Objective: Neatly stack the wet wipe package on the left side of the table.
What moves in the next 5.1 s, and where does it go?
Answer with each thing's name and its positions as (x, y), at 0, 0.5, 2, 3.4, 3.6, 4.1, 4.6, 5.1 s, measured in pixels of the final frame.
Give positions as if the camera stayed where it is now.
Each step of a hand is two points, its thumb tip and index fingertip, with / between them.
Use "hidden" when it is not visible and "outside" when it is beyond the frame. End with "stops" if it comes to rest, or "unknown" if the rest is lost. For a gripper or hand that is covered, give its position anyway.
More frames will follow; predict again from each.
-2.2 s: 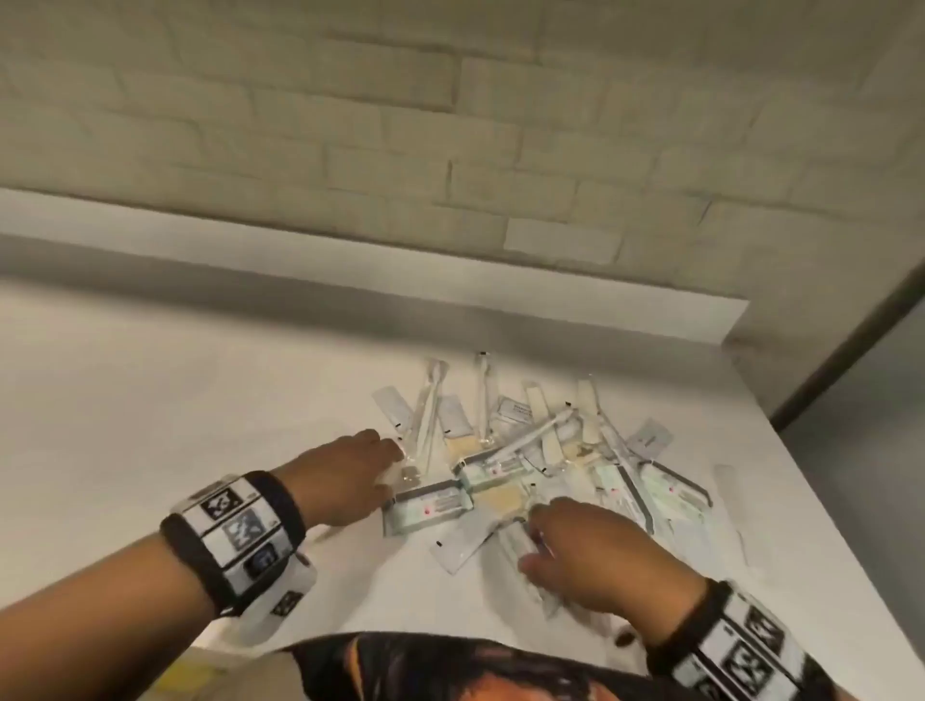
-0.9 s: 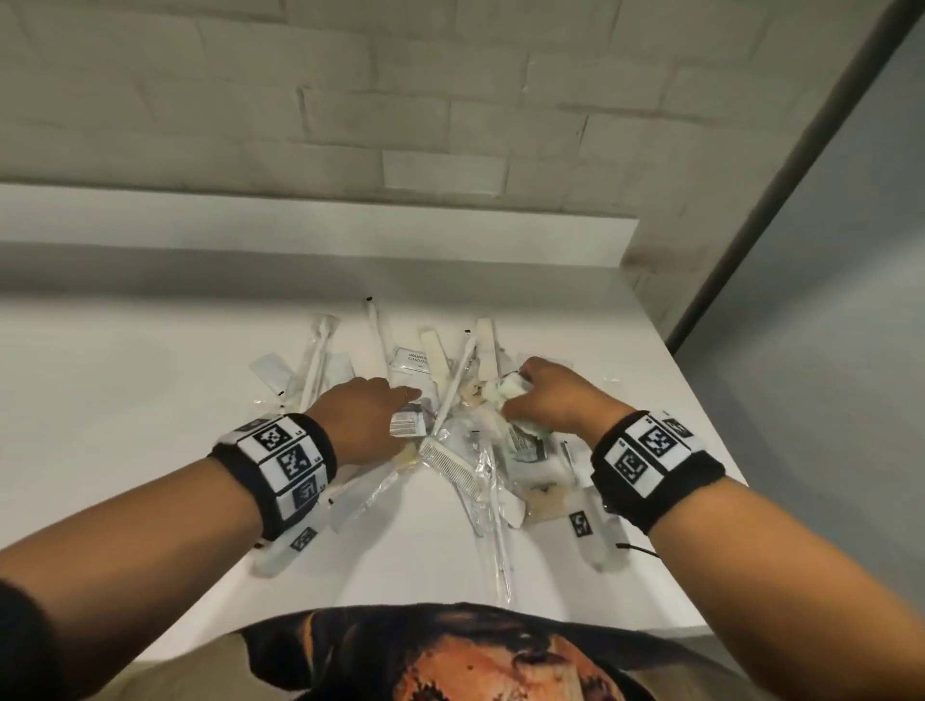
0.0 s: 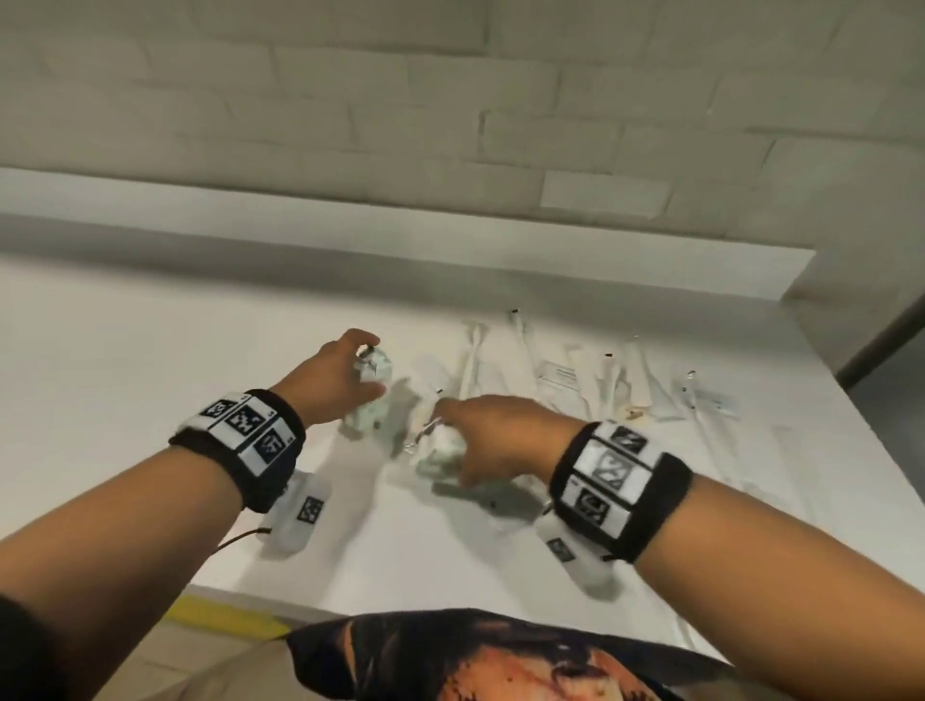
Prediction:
teal wet wipe pack: (370, 387) (325, 407) (345, 454) (365, 450) stops
teal wet wipe pack: (370, 416) (392, 400) (357, 420) (370, 416) stops
teal wet wipe pack: (438, 451) (437, 378) (369, 403) (366, 386) (379, 389) stops
teal wet wipe pack: hidden hidden hidden (470, 399) (460, 395) (415, 379) (388, 365) (388, 365)
teal wet wipe pack: (451, 471) (500, 435) (500, 435) (500, 435) (500, 435) (500, 435) (500, 435) (478, 420)
left hand: (384, 387)/(377, 342) (310, 427)/(317, 394) (344, 429)/(315, 414) (357, 424)/(363, 379) (360, 429)/(379, 386) stops
right hand: (461, 478)/(437, 421) (428, 420)/(442, 348) (388, 421)/(383, 396) (431, 392)/(442, 354) (483, 432)/(474, 377) (420, 376)/(428, 378) (431, 389)/(446, 368) (464, 386)/(472, 402)

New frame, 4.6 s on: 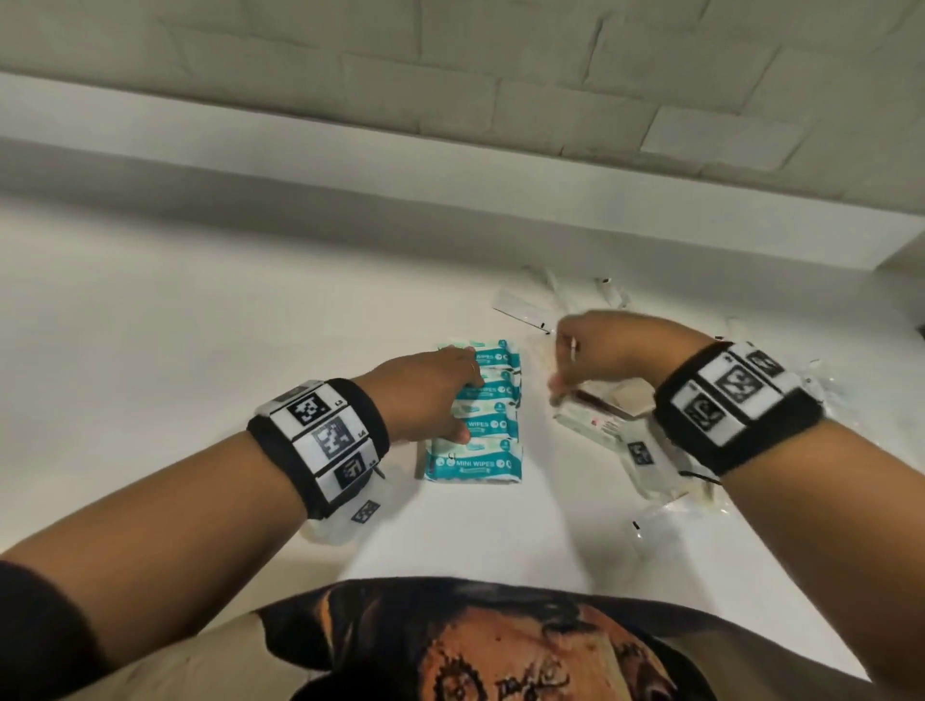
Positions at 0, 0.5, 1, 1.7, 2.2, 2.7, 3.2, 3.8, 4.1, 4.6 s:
teal wet wipe pack: (474, 463) (474, 463) (474, 463) (482, 464) (485, 412) (476, 289) (458, 285) stops
teal wet wipe pack: (483, 425) (483, 425) (483, 425) (490, 424) (491, 379) (480, 267) (460, 262) stops
teal wet wipe pack: (488, 389) (488, 389) (488, 389) (496, 389) (478, 342) (467, 245) stops
teal wet wipe pack: (488, 356) (488, 356) (488, 356) (488, 356) (470, 317) (461, 225) (469, 223) stops
teal wet wipe pack: (590, 422) (571, 412) (514, 311) (474, 328) (462, 294) (460, 209) (469, 207) stops
left hand: (469, 434)/(483, 374) (471, 437)/(482, 377) (470, 437)/(483, 378) (495, 459)/(498, 365) (469, 410)/(494, 338) (462, 285)/(470, 264) (442, 154)/(434, 197) (432, 146)/(471, 195) (413, 182)/(461, 214) (406, 182)/(448, 218)
right hand: (551, 389)/(561, 361) (583, 382)/(588, 400) (527, 325)/(515, 295) (532, 311)/(529, 303) (503, 311)/(480, 308) (488, 229)/(478, 219) (521, 172)/(512, 201) (511, 168)/(488, 195) (520, 193)/(488, 232) (468, 253)/(466, 256)

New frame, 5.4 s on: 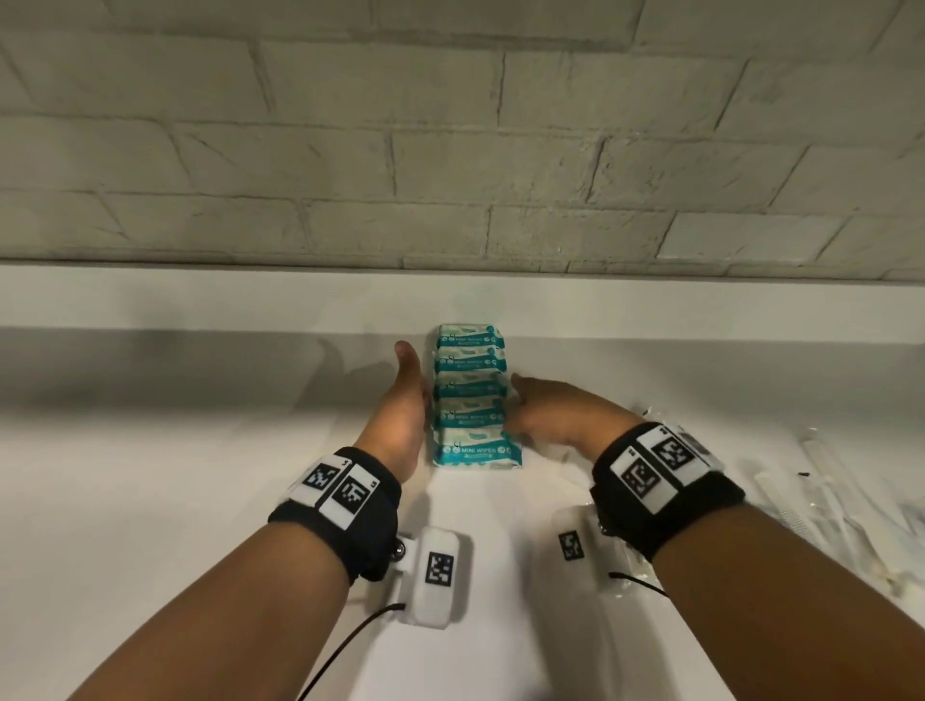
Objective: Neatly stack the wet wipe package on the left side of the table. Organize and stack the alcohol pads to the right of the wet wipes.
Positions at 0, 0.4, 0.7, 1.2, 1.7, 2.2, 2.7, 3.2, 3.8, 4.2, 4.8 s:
bunch of white alcohol pads: hidden hidden hidden hidden (746, 511) (746, 511) (728, 507) (884, 591) outside outside outside
left hand: (414, 345)/(466, 364) (413, 311)/(450, 351) (418, 303)/(467, 348) (495, 350)/(488, 350) (642, 548)/(631, 498) (731, 586)/(725, 573) (733, 650)/(733, 611) (803, 654)/(771, 619) outside/(876, 614) (883, 627)/(866, 620) (813, 552)/(805, 524)
right hand: (495, 432)/(489, 400) (502, 381)/(491, 375) (503, 362)/(500, 356) (541, 359)/(529, 343) (777, 644)/(715, 578) outside/(923, 576) (797, 546)/(792, 503) outside outside outside outside

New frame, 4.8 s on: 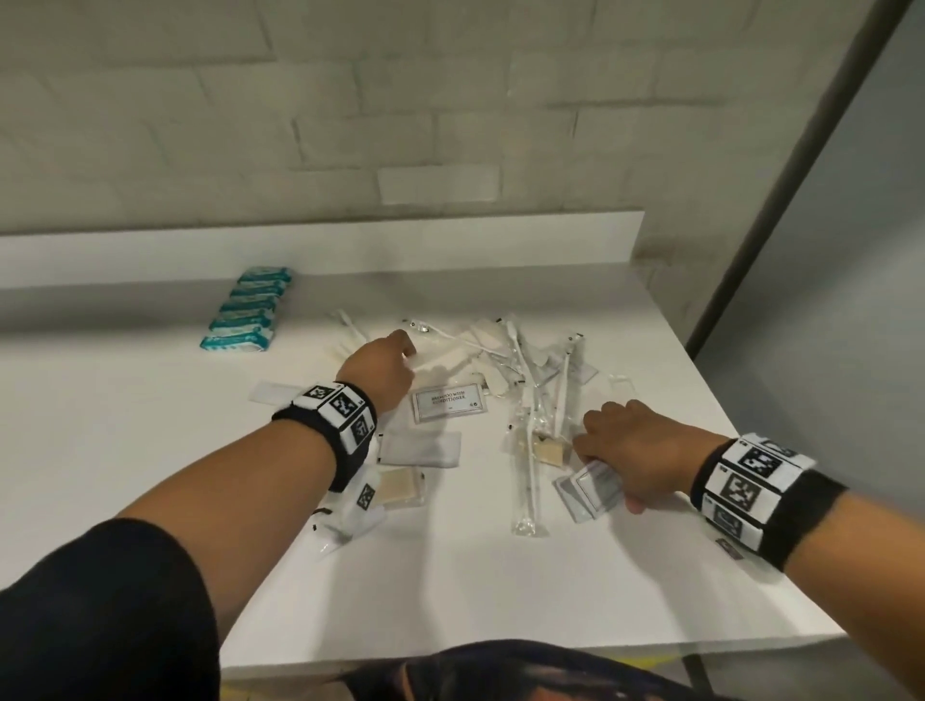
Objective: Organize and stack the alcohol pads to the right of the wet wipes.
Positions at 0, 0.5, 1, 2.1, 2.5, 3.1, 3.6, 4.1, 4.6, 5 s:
bunch of white alcohol pads: (590, 489) (573, 449) (529, 386) (503, 344) (422, 317) (328, 323) (336, 296) (348, 270) (420, 278) (366, 293)
left hand: (399, 367)/(409, 356) (461, 423)/(452, 382) (426, 459)/(430, 421) (424, 315)/(432, 317) (422, 320)/(431, 297) (323, 327)/(330, 308) (320, 312)/(323, 296) (289, 267)/(326, 282) (305, 285)/(305, 270) (322, 316)/(328, 300)
right hand: (633, 507)/(585, 464) (598, 473)/(577, 445) (548, 415)/(530, 381) (504, 365)/(513, 340) (414, 303)/(417, 295) (364, 300)/(341, 298) (324, 294)/(347, 287) (324, 285)/(320, 270) (376, 258)/(378, 250) (333, 301)/(348, 276)

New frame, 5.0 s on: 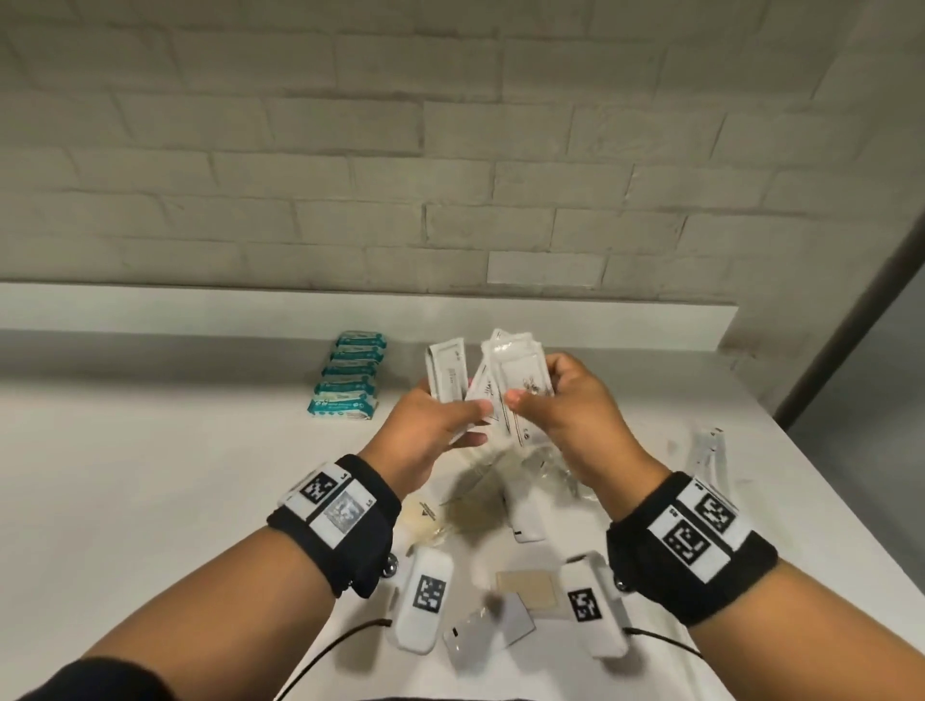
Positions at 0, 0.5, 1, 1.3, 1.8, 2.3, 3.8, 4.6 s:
bunch of white alcohol pads: (513, 379) (496, 408) (486, 399) (519, 403) (543, 388) (472, 402) (451, 415) (444, 348)
left hand: (490, 404)/(490, 386) (466, 402)/(487, 378) (480, 413)/(486, 404) (444, 376)/(457, 388) (469, 422)/(481, 409) (488, 371)/(507, 377) (455, 389)/(465, 376) (431, 333)/(417, 349)
right hand: (506, 390)/(519, 367) (497, 430)/(489, 381) (491, 434)/(475, 400) (509, 437)/(511, 387) (539, 406)/(527, 383) (459, 408)/(465, 370) (450, 426)/(446, 429) (448, 347)/(456, 347)

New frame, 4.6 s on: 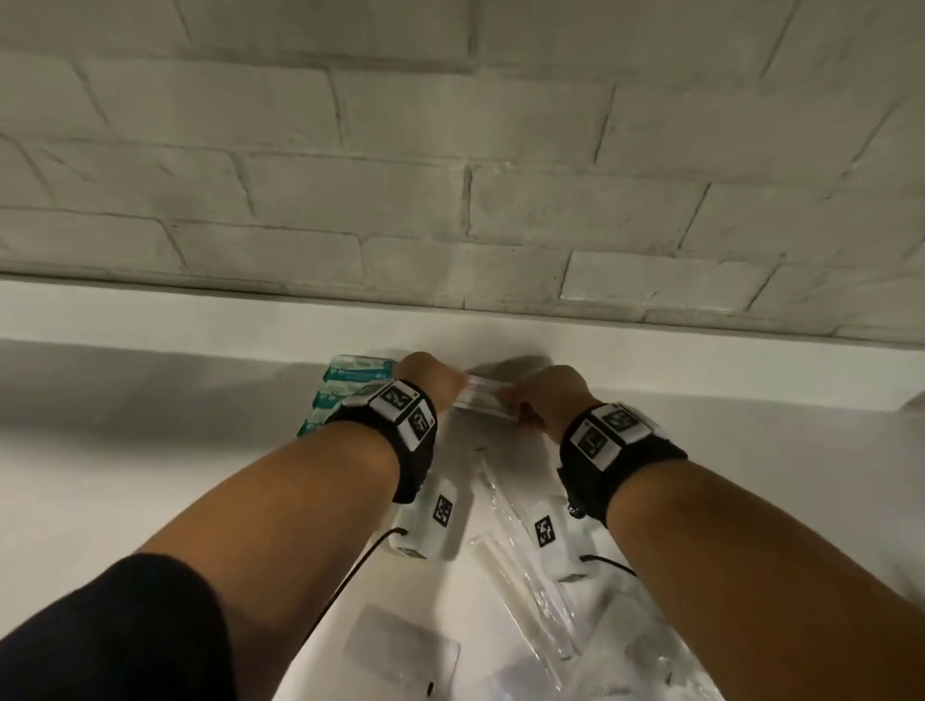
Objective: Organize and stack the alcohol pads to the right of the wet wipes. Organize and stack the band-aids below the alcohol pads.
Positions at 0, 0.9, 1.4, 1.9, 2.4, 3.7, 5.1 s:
white band-aid sachet: (402, 649) (402, 649) (402, 649) (402, 649) (402, 649) (542, 682) outside
left hand: (467, 371)/(444, 391) (442, 349)/(443, 369) (447, 375)/(436, 338) (447, 355)/(439, 366) (475, 382)/(472, 380) outside/(507, 656) outside
right hand: (494, 400)/(507, 402) (514, 360)/(507, 381) (505, 405)/(510, 359) (527, 384)/(523, 375) (512, 453)/(505, 432) outside outside

